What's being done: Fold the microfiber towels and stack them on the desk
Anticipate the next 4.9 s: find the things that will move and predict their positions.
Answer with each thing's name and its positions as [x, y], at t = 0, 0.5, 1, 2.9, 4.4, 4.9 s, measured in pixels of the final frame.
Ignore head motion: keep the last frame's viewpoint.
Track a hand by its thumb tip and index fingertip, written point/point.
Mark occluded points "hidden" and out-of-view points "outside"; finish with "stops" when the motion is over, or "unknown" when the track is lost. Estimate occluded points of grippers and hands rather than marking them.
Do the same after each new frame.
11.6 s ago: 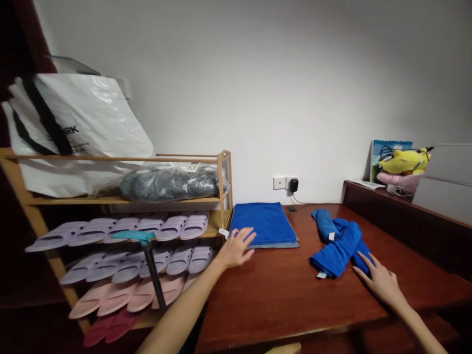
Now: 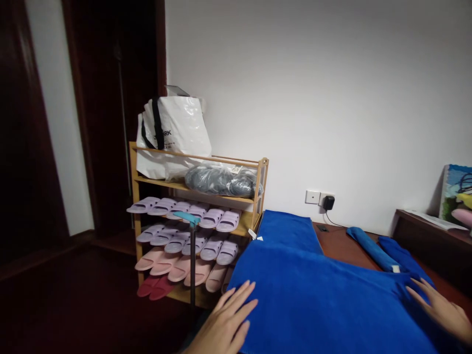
blue microfiber towel: [328, 307] [332, 308] [336, 310] [351, 269] [317, 250] [328, 231]

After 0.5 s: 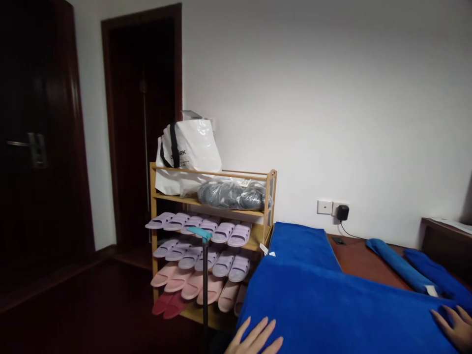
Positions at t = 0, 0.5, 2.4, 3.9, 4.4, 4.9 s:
blue microfiber towel: [358, 336] [363, 338] [375, 290] [335, 268] [344, 249] [333, 349]

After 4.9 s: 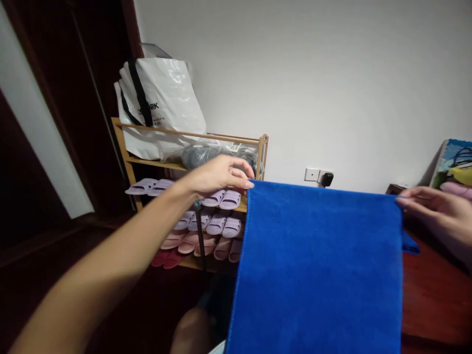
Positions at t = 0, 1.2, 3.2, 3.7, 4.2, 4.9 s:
blue microfiber towel: [319, 273] [295, 258] [335, 290] [328, 246] [314, 251] [288, 253]
stack of folded blue and grey towels: [266, 209] [266, 209] [331, 287] [316, 266] [313, 254] [287, 257]
left hand: [253, 184]/[251, 174] [285, 219]/[283, 211] [233, 175]/[231, 187] [230, 149]/[228, 160] [257, 150]/[253, 157] [277, 205]/[277, 198]
right hand: [397, 202]/[395, 200] [306, 223]/[306, 216] unknown

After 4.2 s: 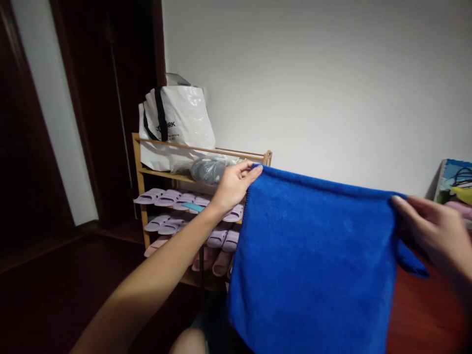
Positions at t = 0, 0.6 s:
blue microfiber towel: [316, 265] [291, 270]
stack of folded blue and grey towels: [316, 270] [289, 274]
left hand: [264, 169]/[260, 175] [280, 219]/[280, 212]
right hand: [395, 206]/[397, 216] [317, 232]/[319, 230]

